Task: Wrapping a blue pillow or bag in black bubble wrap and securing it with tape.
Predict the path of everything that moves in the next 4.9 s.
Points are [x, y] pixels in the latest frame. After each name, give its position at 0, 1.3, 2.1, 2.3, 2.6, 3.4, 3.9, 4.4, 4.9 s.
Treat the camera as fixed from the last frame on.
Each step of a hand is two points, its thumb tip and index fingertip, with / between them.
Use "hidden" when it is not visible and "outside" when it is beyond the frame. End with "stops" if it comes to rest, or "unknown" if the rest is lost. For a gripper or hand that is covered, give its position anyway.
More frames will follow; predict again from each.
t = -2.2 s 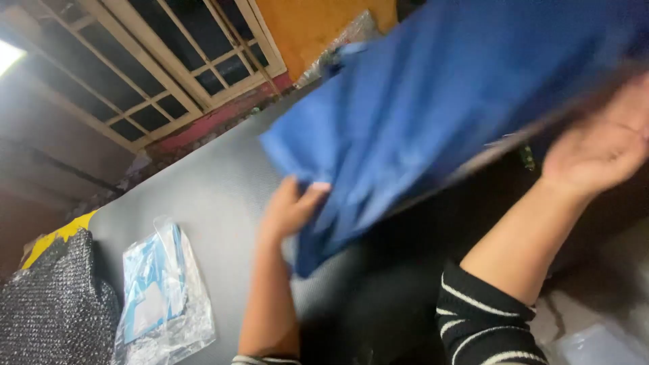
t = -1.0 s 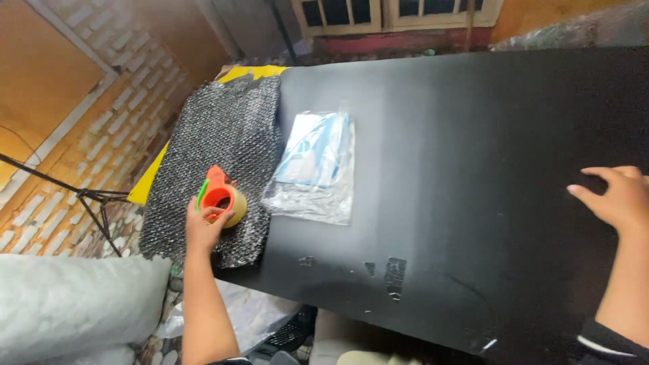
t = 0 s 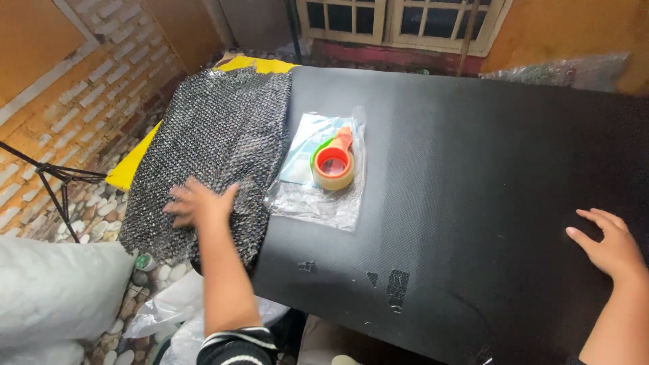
black bubble wrap sheet: [211, 157] [547, 168] [567, 169] [571, 170] [554, 162] [419, 157] [437, 150] [406, 131] [347, 150]
tape roll with orange dispenser: [334, 165] [334, 165] [262, 154] [274, 156] [293, 162] [293, 162] [293, 162] [293, 162] hidden
clear plastic packet with blue and white contents: [316, 177] [316, 177] [299, 153] [321, 160] [436, 187] stops
left hand: [236, 184]/[184, 179] [438, 181]/[436, 163] [274, 173]/[256, 161] [277, 160]/[263, 150] [409, 195]/[408, 167] [198, 131]/[207, 123] [390, 142]/[386, 134] [278, 114]/[281, 110] [241, 139]/[190, 123]
right hand: [571, 230]/[577, 212] outside/[627, 211] [577, 242]/[610, 194] [593, 239]/outside [614, 229]/[638, 247] outside [526, 231]/[524, 201] [519, 224]/[533, 194] [528, 222]/[547, 196]

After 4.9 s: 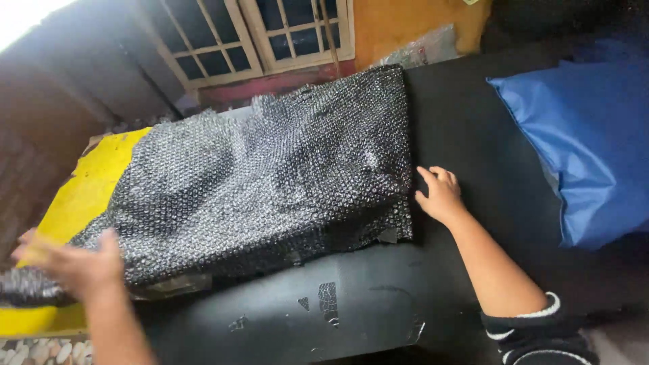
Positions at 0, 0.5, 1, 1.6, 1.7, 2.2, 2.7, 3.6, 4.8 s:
black bubble wrap sheet: [253, 188] [226, 193] [250, 186] [305, 167] [309, 164] [318, 180] [327, 190] [303, 198] [310, 188]
left hand: [110, 232]/[32, 243] [316, 178]/[296, 155] [287, 171]/[301, 161] [308, 209]/[296, 185] [298, 213]/[288, 188] [326, 198]/[314, 171] [314, 211]/[295, 220] [310, 224]/[288, 188] [326, 212]/[294, 188]
right hand: [415, 193]/[419, 165] [342, 159]/[344, 127] [326, 168]/[328, 159] [549, 144]/[550, 133] [545, 178]/[544, 170] [477, 237]/[501, 229] [490, 249]/[523, 246] [492, 123]/[481, 100] [485, 165]/[484, 157]

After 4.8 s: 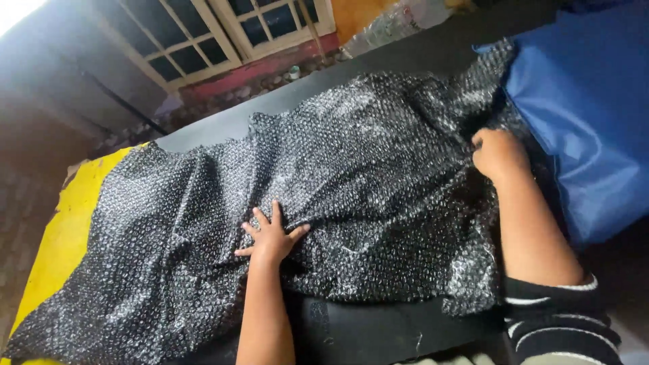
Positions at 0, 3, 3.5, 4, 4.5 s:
blue fabric bag: [593, 112] [490, 127] [279, 216] [313, 196] [458, 159]
black bubble wrap sheet: [284, 208] [210, 270] [210, 270] [518, 187] [242, 256]
left hand: [309, 225]/[274, 202] [334, 229]/[323, 210] [124, 309]/[132, 296] [186, 287]/[172, 277] [330, 279]/[308, 234]
right hand: [478, 148]/[477, 138] [640, 126]/[642, 133] [468, 198]/[475, 174] outside [631, 194]/outside

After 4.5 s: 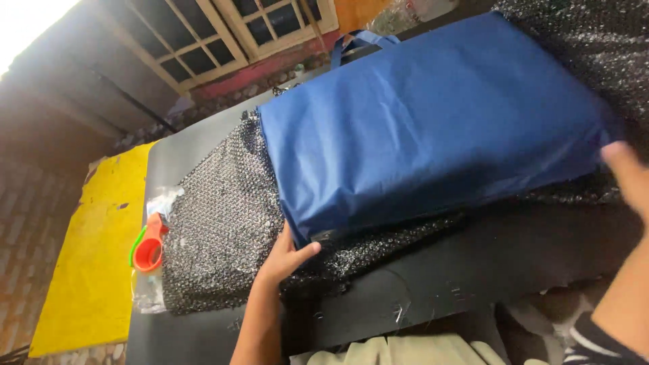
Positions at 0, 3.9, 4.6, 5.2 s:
black bubble wrap sheet: [238, 223] [186, 230] [315, 190] [316, 184]
left hand: [317, 243]/[299, 206] [131, 273]/[145, 249] [336, 200]/[340, 189] [269, 99]/[252, 103]
right hand: [593, 160]/[634, 129] [423, 141]/[433, 105] [336, 195]/[346, 184] [337, 196]/[346, 186]

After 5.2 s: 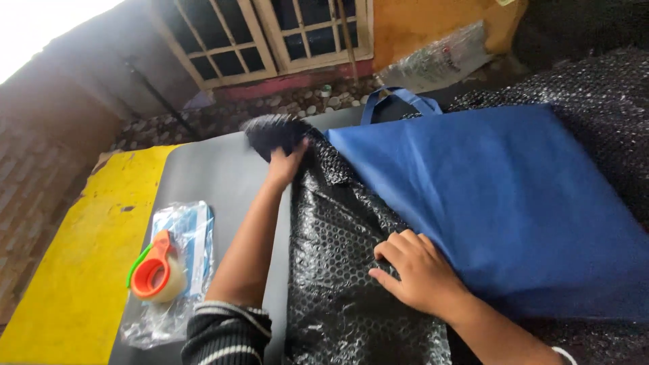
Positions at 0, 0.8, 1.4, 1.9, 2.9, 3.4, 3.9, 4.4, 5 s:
blue fabric bag: [472, 213] [472, 213] [472, 213] [472, 213] [472, 213] [486, 226] [419, 229] [421, 231] [432, 236]
black bubble wrap sheet: [345, 248] [344, 210] [342, 204] [339, 206] [354, 235] [353, 243] [296, 272] [296, 272] [312, 265]
left hand: [308, 141]/[286, 137] [285, 134]/[287, 144] [277, 137]/[277, 135] [281, 129]/[285, 131] [285, 260]/[290, 232] [313, 309]/[288, 268] [252, 346]/[210, 281] [304, 335]/[304, 303] [321, 329]/[325, 314]

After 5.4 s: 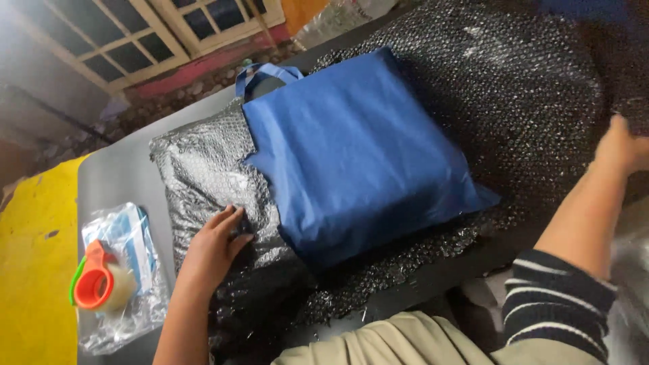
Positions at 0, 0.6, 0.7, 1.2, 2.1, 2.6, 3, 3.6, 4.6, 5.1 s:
black bubble wrap sheet: [487, 122] [484, 112] [473, 111] [313, 185] [310, 197] [309, 205] [316, 195] [270, 185] stops
left hand: [249, 238]/[242, 208] [267, 239]/[240, 185] [268, 238]/[241, 185] [228, 216]/[226, 188] [204, 211]/[201, 205] [196, 213]/[194, 213] [189, 213]/[158, 202] [251, 232]/[233, 194] [254, 229]/[222, 194] [251, 228]/[222, 194]
right hand: [612, 116]/[639, 127] [587, 46]/[587, 55] [514, 31]/[523, 23] [324, 293]/[310, 326] [389, 258]/[375, 234] [390, 263]/[385, 266] [387, 245]/[380, 254] [353, 205]/[343, 161] [331, 179]/[336, 139] unknown

